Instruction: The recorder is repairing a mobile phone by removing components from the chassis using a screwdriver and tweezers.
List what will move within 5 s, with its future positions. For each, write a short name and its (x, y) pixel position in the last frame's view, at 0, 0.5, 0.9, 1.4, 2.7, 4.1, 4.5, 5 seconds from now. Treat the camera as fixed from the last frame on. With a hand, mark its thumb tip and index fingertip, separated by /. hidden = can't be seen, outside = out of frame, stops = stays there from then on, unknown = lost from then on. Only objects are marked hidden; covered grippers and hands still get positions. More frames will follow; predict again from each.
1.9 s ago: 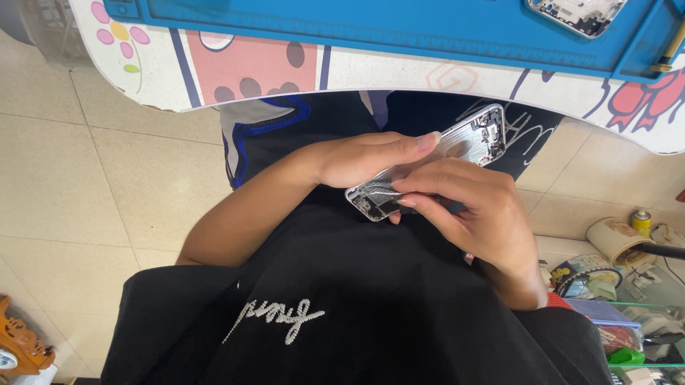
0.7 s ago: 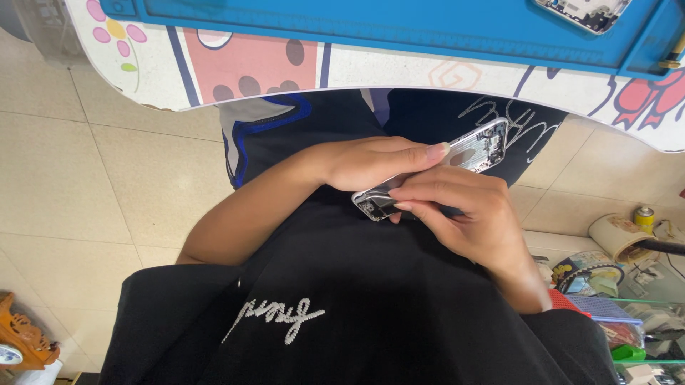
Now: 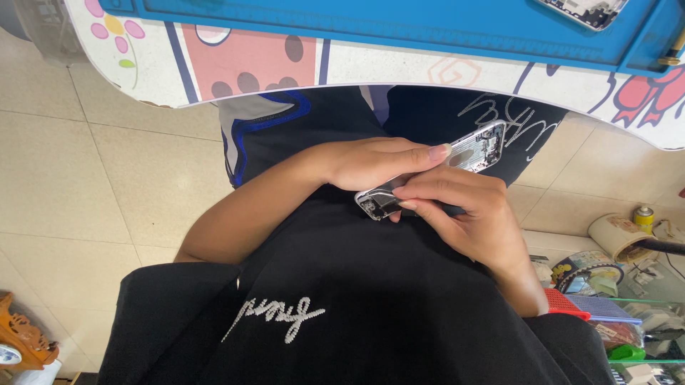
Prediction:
silver phone chassis with ribbed interior: (431, 169) (432, 168) (429, 168) (436, 177) (436, 166) (445, 146) (438, 135) (418, 125)
curved metal tweezers: (412, 200) (412, 199) (433, 222) (394, 228) (418, 203) outside outside outside
small black flex cable assembly: (380, 207) (379, 208) (374, 210) (378, 220) (384, 215) (409, 199) (408, 201) (379, 199)
left hand: (437, 142)/(432, 195) (436, 141)/(435, 195) (431, 140)/(449, 182) (444, 152)/(442, 199) (435, 137)/(441, 190) (430, 93)/(482, 138) (405, 97)/(470, 121) (372, 103)/(432, 107)
right hand: (407, 200)/(404, 188) (408, 199)/(404, 187) (401, 223)/(406, 183) (391, 211)/(376, 196) (388, 207)/(397, 182) outside (485, 157)/(517, 128) (394, 205)/(400, 180)

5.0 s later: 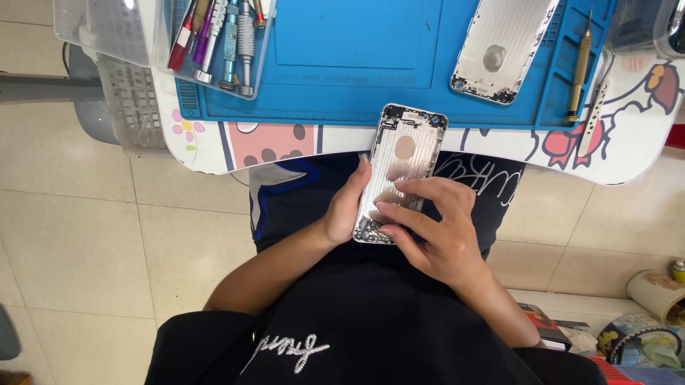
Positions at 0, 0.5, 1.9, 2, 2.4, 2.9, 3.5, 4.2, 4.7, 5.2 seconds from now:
silver phone chassis with ribbed interior: (399, 174) (392, 184) (311, 99) (254, 42) outside outside stops
smooth silver phone chassis: (505, 40) (505, 40) (505, 40) (505, 40) (505, 40) (505, 40) (505, 40) outside (463, 122) (398, 283)
small black flex cable assembly: (375, 232) (367, 247) (383, 250) (377, 235) (343, 174) (367, 160) (516, 130) (507, 123) (516, 222) (488, 335)
left hand: (360, 160)/(406, 160) (356, 174)/(411, 179) (275, 137)/(273, 76) (229, 91)/(217, 33) (168, 20)/outside (142, 32)/(86, 3) (484, 55)/outside (509, 114)/(519, 49) (378, 105)/(418, 115) (365, 282)/(424, 251)
right hand: (383, 230)/(383, 207) (366, 257)/(371, 243) (381, 254)/(383, 246) (374, 239)/(376, 229) (343, 177)/(345, 168) (368, 159)/(371, 149) (536, 102)/(537, 102) (527, 92)/(523, 90) (529, 215)/(526, 203) (464, 322)/(466, 305)

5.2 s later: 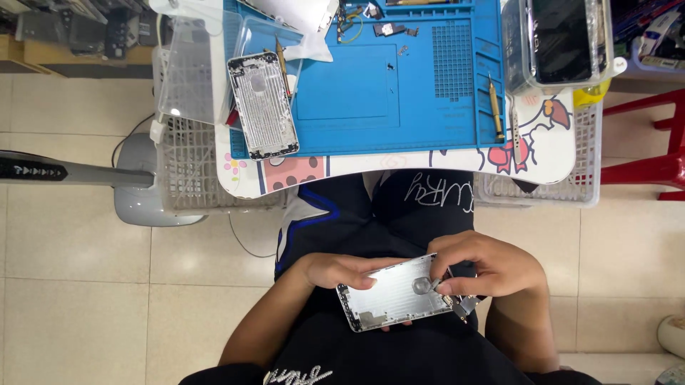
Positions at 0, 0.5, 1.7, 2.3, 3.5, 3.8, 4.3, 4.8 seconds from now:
smooth silver phone chassis: (396, 293) (382, 257) (370, 161) (379, 150) (378, 149) (385, 153) (387, 151) (391, 154)
small black flex cable assembly: (460, 303) (448, 285) (420, 176) (368, 165) (355, 187) stops
left hand: (370, 281)/(411, 265) (351, 261)/(398, 277) (337, 165)/(387, 123) (341, 141)/(375, 128) (333, 136)/(392, 136) (339, 139)/(392, 136) stops
right hand: (441, 294)/(443, 287) (437, 274)/(434, 266) (419, 180)/(423, 165) (373, 169)/(370, 155) (362, 195)/(360, 179) stops

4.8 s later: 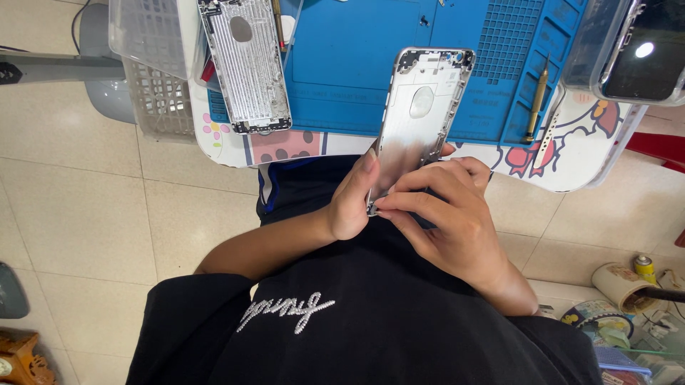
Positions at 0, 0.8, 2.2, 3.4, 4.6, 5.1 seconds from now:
smooth silver phone chassis: (418, 129) (411, 125) (402, 122) (359, 120) (369, 62) (365, 56)
small black flex cable assembly: (375, 209) (365, 207) (345, 209) (345, 180) (380, 111) (380, 110)
left hand: (365, 153)/(432, 133) (356, 154)/(428, 134) (342, 145)/(400, 131) (326, 132)/(362, 120) (356, 134)/(353, 107) (356, 129)/(358, 110)
right hand: (381, 215)/(384, 203) (370, 215)/(373, 205) (349, 225)/(351, 212) (351, 191)/(351, 186) (400, 116)/(407, 108) (397, 125)/(393, 113)

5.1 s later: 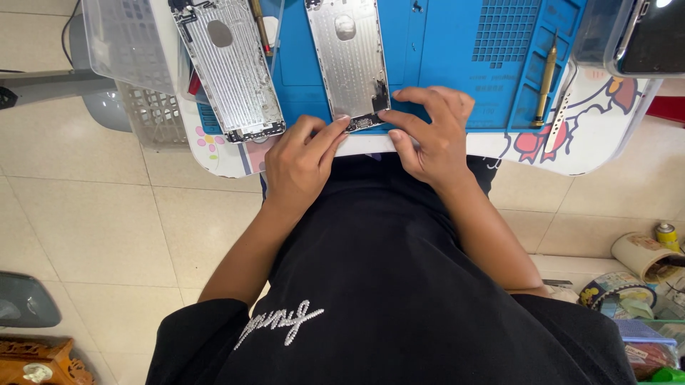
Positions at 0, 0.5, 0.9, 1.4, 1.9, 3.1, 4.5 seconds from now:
smooth silver phone chassis: (349, 60) (360, 55) stops
small black flex cable assembly: (370, 115) (375, 115) (388, 110) stops
gold precision screwdriver: (547, 81) (547, 81) (547, 81) (547, 81) (547, 71) (482, 64) (478, 52)
left hand: (347, 137)/(347, 118) (360, 133)/(366, 115) (382, 132)/(382, 121) stops
right hand: (390, 129)/(384, 117) (384, 134)/(386, 121) (391, 138)/(395, 121) (537, 105)/(556, 86) (542, 95)/(561, 64) (475, 56)/(470, 46) (478, 46)/(463, 49)

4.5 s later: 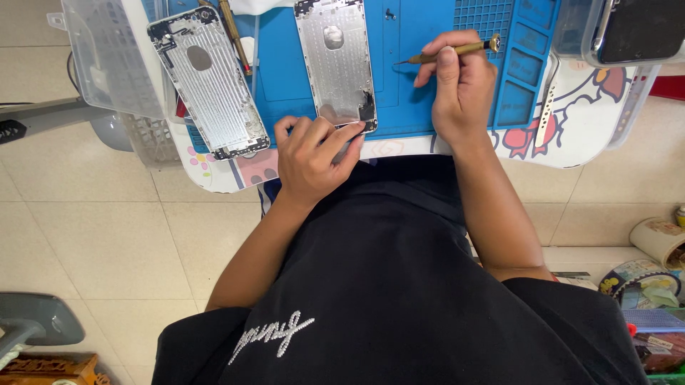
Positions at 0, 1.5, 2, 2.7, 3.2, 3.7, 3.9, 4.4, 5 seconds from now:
small black flex cable assembly: (366, 113) (358, 121) (358, 120) (357, 118) (357, 119) (346, 128) stops
gold precision screwdriver: (449, 51) (400, 100) (399, 99) (396, 100) (396, 99) (397, 95) (403, 86) (396, 85) (395, 87)
left hand: (361, 137)/(359, 125) (355, 139)/(345, 134) (354, 139)/(345, 136) (351, 137)/(342, 135) (352, 142)/(340, 132) (336, 179)/(327, 173) (330, 328)/(341, 355) (331, 379)/(310, 379) outside/(312, 383)
right hand: (443, 46)/(432, 50) (400, 100)/(384, 107) (400, 98)/(384, 104) (395, 100)/(381, 105) (396, 98)/(382, 103) (379, 103)/(380, 95) (386, 95)/(384, 88) (377, 94)/(375, 85) (377, 94)/(375, 87)

